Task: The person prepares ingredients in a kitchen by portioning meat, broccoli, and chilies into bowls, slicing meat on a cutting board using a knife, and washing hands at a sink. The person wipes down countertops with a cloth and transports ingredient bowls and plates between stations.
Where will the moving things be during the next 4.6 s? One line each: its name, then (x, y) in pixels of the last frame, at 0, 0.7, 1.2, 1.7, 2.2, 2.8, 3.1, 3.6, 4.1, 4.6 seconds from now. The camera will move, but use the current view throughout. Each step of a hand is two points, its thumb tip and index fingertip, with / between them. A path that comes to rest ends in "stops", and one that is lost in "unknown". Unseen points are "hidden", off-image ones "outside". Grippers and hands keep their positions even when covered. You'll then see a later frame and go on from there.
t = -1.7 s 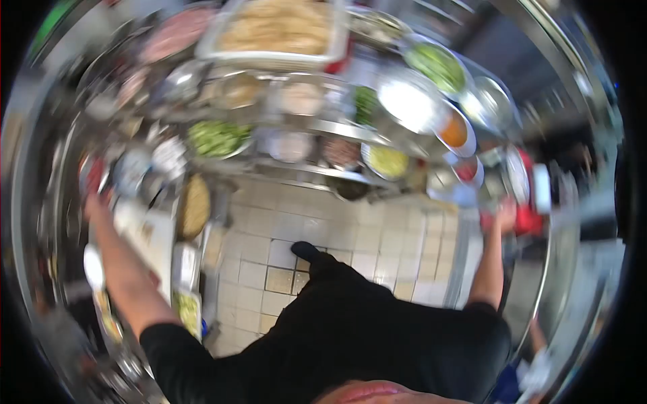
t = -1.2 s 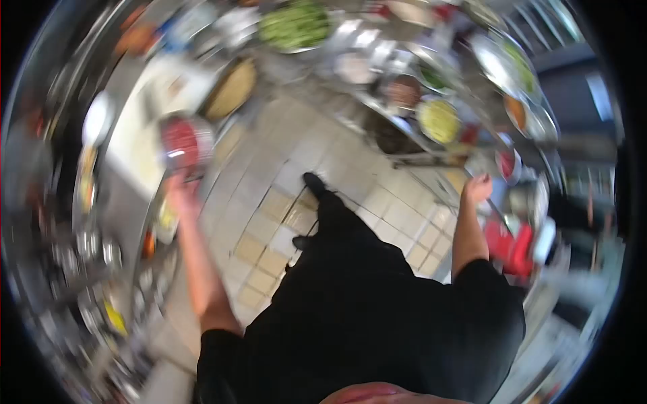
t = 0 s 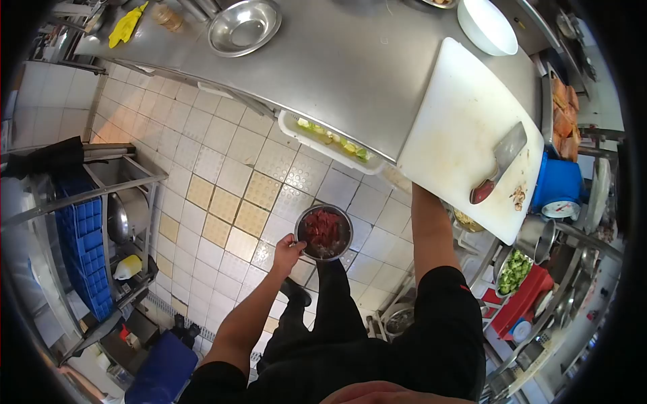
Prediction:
steel bowl of red meat: (323, 231) (319, 243) (212, 294) (100, 245) (56, 137) (49, 64) (49, 52) (69, 30) hidden hidden
left hand: (305, 243)/(299, 247) (301, 249)/(294, 255) (201, 286)/(197, 290) (101, 244)/(98, 248) (59, 153)/(58, 153) (48, 79)/(48, 80) (47, 63)/(48, 62) (65, 46)/(71, 45) (117, 169)/(117, 164) (199, 332)/(201, 327)
right hand: (409, 154)/(410, 147) (341, 245)/(333, 226) (218, 281)/(209, 256) (109, 247)/(95, 230) (57, 148)/(52, 134) (43, 75)/(43, 69) unknown

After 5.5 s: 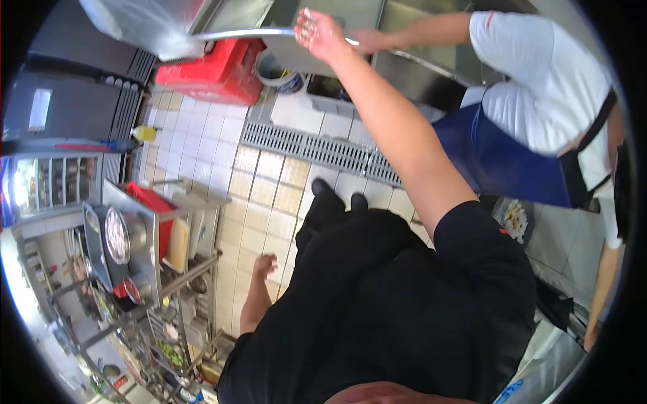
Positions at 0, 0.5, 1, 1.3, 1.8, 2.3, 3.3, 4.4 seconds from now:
left hand: (272, 255)/(275, 256) (223, 122)/(226, 125) (228, 110)/(230, 114) (228, 77)/(229, 82) (241, 41)/(239, 47) (217, 44)/(217, 48) (215, 89)/(216, 92) (278, 165)/(279, 167)
right hand: (309, 13)/(304, 15) outside outside outside (528, 29)/(526, 26) (513, 36)/(513, 35) (516, 28)/(516, 28) (464, 9)/(464, 7)

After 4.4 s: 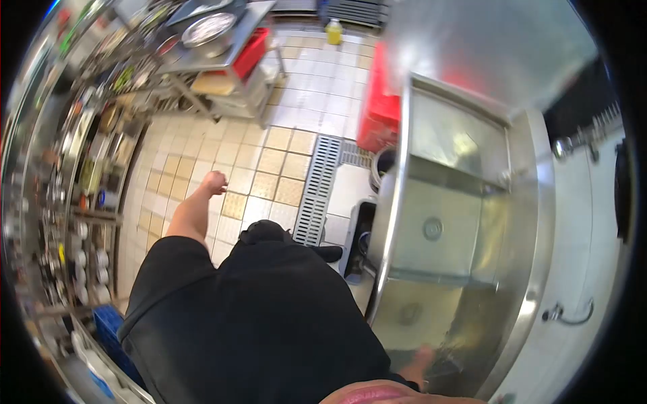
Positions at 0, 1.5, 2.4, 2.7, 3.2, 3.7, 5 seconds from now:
yellow cloth: (62, 252) (62, 252) (62, 252) (62, 252) (62, 252) (62, 252) (53, 160)
shallow steel bowl: hidden (59, 163) (59, 163) (56, 162) (43, 174) hidden hidden
left hand: (225, 180)/(225, 180) (118, 281)/(120, 281) (83, 242)/(84, 243) (75, 237)/(77, 237) (69, 230)/(71, 231) (54, 234)/(55, 235) (43, 184)/(44, 184)
right hand: (418, 350)/(421, 351) (87, 140)/(90, 138) (50, 157)/(54, 156) (51, 163)/(54, 161) (40, 164)/(42, 162) (50, 155)/(46, 152) (51, 158)/(54, 160)

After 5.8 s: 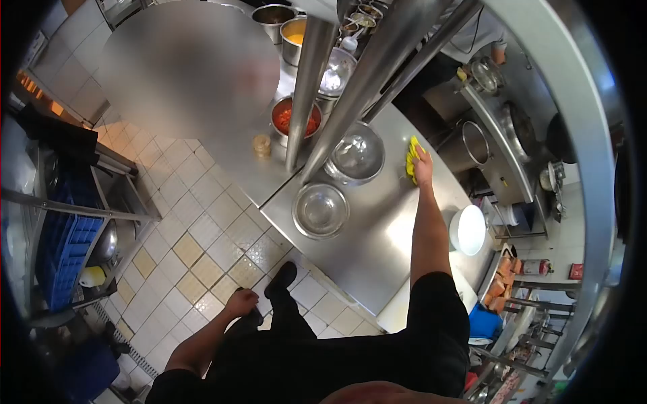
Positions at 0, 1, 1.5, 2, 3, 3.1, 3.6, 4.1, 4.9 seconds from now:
yellow cloth: (413, 160) (417, 199) (342, 186) (346, 210) (354, 264) (353, 265) (371, 277) hidden hidden
round white bowl stack: (467, 229) (467, 229) (467, 229) (471, 237) (431, 178) (425, 175) (425, 175) hidden hidden
left hand: (257, 299)/(256, 299) (236, 322)/(239, 322) (289, 231)/(293, 234) (456, 229)/(443, 229) (415, 180)/(408, 194) (409, 192)/(401, 205) (125, 210)/(130, 210) (73, 119)/(75, 120) (140, 48)/(143, 52)
right hand: (413, 158)/(416, 147) (420, 208)/(427, 201) (349, 217)/(349, 205) (336, 298)/(340, 284) (367, 276)/(377, 271) (354, 273)/(364, 269) (324, 270)/(335, 269) (132, 23)/(132, 20) (172, 61)/(177, 69)

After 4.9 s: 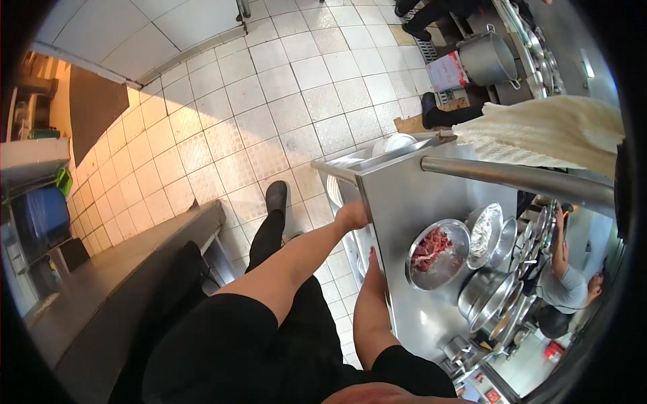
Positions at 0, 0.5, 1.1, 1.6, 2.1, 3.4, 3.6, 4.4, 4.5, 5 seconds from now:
large steel mixing bowl: hidden hidden hidden hidden hidden hidden hidden (216, 310) (248, 366) (296, 402)
small steel bowl: (505, 239) (505, 239) (505, 239) (505, 239) (505, 239) (505, 239) (505, 239) (505, 239) (505, 239) (486, 207)
left hand: (370, 216)/(367, 215) (370, 224)/(371, 220) (375, 206)/(378, 199) (311, 276)/(319, 261) (192, 115)/(206, 99) outside outside (322, 13)/(310, 12) (374, 114)/(357, 108) (488, 194)/(488, 177)
right hand: (392, 244)/(386, 243) (392, 255)/(389, 252) (386, 265)/(387, 261) (341, 306)/(344, 291) (301, 103)/(289, 102) outside outside (177, 280)/(180, 280) (197, 316)/(198, 315) (257, 379)/(257, 378)

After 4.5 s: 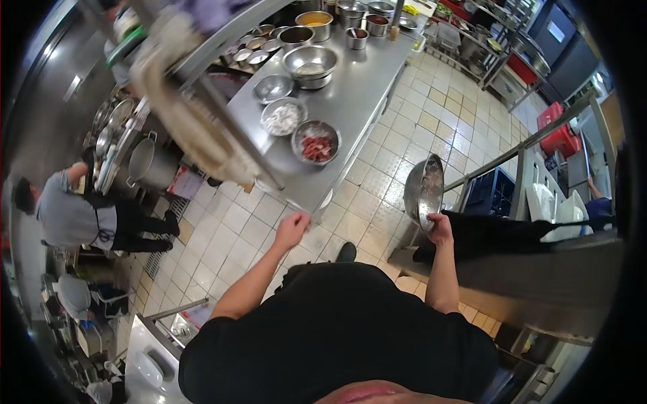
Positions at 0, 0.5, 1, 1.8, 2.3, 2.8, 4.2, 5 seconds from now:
large steel mixing bowl: (425, 192) (466, 113) (483, 87) (495, 3) outside (521, 29) hidden hidden
small steel bowl: (273, 89) (261, 88) (254, 9) hidden hidden hidden hidden hidden
left hand: (307, 218)/(308, 223) (256, 93)/(245, 101) (248, 4)/(241, 4) outside (429, 4)/(427, 6) (445, 9)/(443, 13) (451, 31)/(451, 32) outside
right hand: (431, 214)/(430, 214) (468, 144)/(468, 143) (487, 108)/(486, 108) (501, 13)/(501, 14) outside (527, 32)/(527, 32) outside outside

